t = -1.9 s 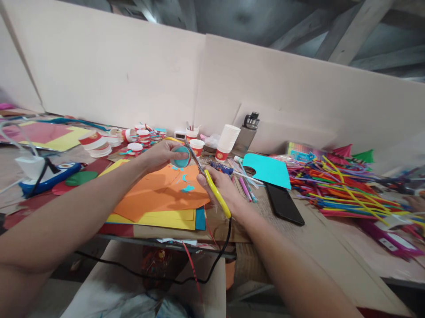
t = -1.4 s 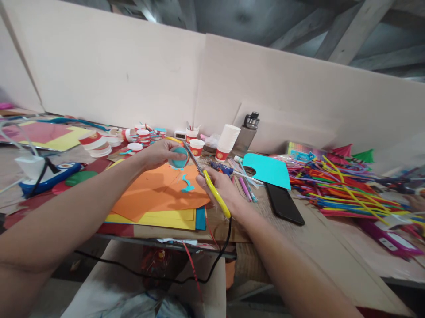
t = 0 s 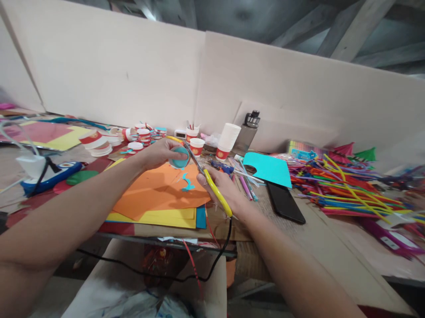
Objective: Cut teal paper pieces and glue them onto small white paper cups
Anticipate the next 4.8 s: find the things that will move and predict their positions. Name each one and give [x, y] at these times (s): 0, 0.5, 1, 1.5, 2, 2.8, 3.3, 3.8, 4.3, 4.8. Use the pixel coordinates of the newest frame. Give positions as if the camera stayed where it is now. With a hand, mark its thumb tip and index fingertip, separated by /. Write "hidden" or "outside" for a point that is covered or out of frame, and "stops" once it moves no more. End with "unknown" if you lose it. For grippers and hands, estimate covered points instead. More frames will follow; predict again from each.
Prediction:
yellow-handled scissors: [207, 175] [208, 174] [209, 173] [214, 179] [212, 183] [207, 174] [210, 171] stops
short paper cup with teal paper top: [179, 157] [182, 155] [182, 155] [178, 159] [178, 155] [180, 149] [186, 143] stops
left hand: [188, 157]/[184, 160] [189, 154]/[187, 154] [189, 153]/[186, 155] [183, 154]/[185, 154] [181, 153]/[181, 151] [187, 149]/[185, 142] [189, 144]/[191, 139] [191, 149]/[192, 141] [191, 151]/[190, 142] [188, 147]/[190, 142]
right hand: [195, 176]/[205, 184] [197, 174]/[203, 180] [201, 172]/[205, 175] [217, 184]/[219, 177] [217, 186]/[218, 176] [212, 180]/[206, 169] [210, 177]/[206, 168] [212, 177]/[206, 168] stops

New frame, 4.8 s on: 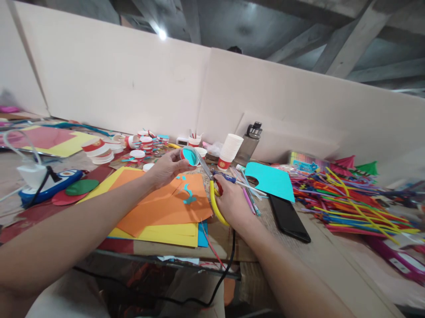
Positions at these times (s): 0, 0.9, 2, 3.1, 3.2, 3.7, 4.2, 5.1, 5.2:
left hand: [191, 160]/[193, 154] [185, 159]/[194, 155] [183, 157]/[196, 156] [180, 149]/[191, 151] [179, 149]/[191, 152] [180, 153]/[194, 157] [181, 152]/[194, 148] [179, 149]/[193, 155] [178, 147]/[192, 156]
right hand: [217, 191]/[209, 181] [217, 190]/[211, 176] [217, 190]/[213, 174] [219, 190]/[213, 176] [220, 190]/[213, 176] [221, 189]/[214, 175] [221, 189]/[214, 178] [219, 190]/[213, 173] [219, 190]/[213, 174]

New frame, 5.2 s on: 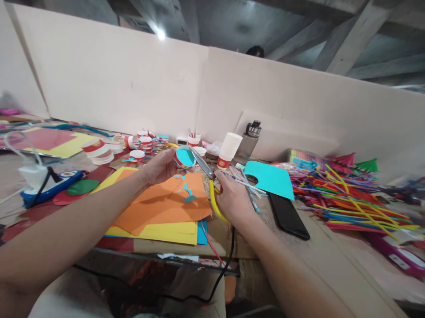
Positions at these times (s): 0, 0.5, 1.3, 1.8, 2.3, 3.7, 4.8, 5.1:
left hand: [176, 146]/[191, 155] [179, 150]/[190, 156] [174, 141]/[188, 155] [179, 147]/[189, 153] [178, 148]/[189, 157] [180, 151]/[191, 152] [180, 155]/[195, 154] [179, 149]/[191, 156]

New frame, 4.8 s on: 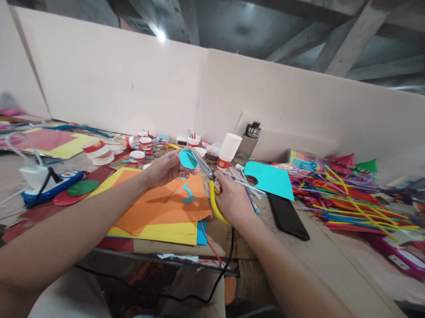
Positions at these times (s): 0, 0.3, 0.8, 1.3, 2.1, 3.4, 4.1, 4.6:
left hand: [180, 156]/[195, 155] [179, 150]/[191, 156] [175, 143]/[188, 157] [176, 144]/[191, 158] [179, 152]/[191, 159] [180, 146]/[190, 159] [175, 141]/[190, 157] [176, 142]/[192, 160]

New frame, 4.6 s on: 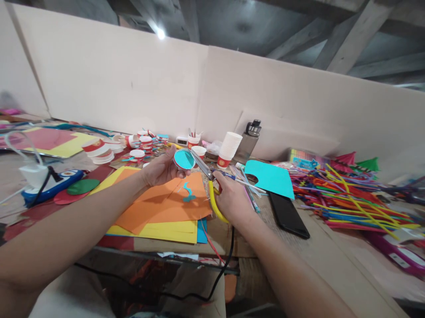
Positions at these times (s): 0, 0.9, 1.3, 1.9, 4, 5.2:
yellow-handled scissors: [212, 182] [211, 188] [212, 192] [212, 193] hidden hidden
short paper cup with teal paper top: [184, 160] [186, 156] [187, 158] [186, 158] [147, 129] [171, 152]
short red and white paper cup base: hidden hidden [148, 163] [148, 163] [161, 149] [171, 144]
left hand: [176, 141]/[192, 158] [184, 164]/[189, 146] [186, 169]/[188, 150] [188, 168]/[188, 150] [142, 129]/[147, 120] [172, 161]/[176, 143]
right hand: [220, 190]/[210, 176] [215, 190]/[214, 187] [217, 197]/[216, 193] [217, 197]/[217, 193] [160, 156]/[163, 149] [168, 152]/[174, 148]

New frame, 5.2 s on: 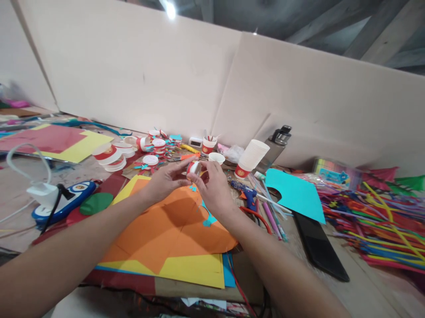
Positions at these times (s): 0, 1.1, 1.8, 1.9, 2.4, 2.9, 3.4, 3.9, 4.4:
short paper cup with teal paper top: [191, 170] [188, 170] [186, 170] [184, 168] [181, 165] [190, 174] [189, 174] [188, 174] [180, 171]
short red and white paper cup base: [196, 169] [190, 171] [189, 169] [186, 165] [182, 163] [193, 173] [192, 172] [190, 174] [181, 170]
left hand: [193, 182]/[196, 158] [187, 167]/[193, 163] [185, 163]/[190, 165] [181, 162]/[186, 162] [178, 160]/[181, 162] [187, 165]/[188, 175] [187, 166]/[194, 166] [187, 168]/[194, 166] [177, 163]/[184, 164]
right hand: [189, 173]/[194, 165] [197, 169]/[193, 167] [198, 167]/[197, 162] [196, 169]/[198, 161] [192, 173]/[195, 164] [188, 182]/[190, 161] [189, 182]/[189, 160] [195, 171]/[195, 167] [208, 225]/[199, 210]

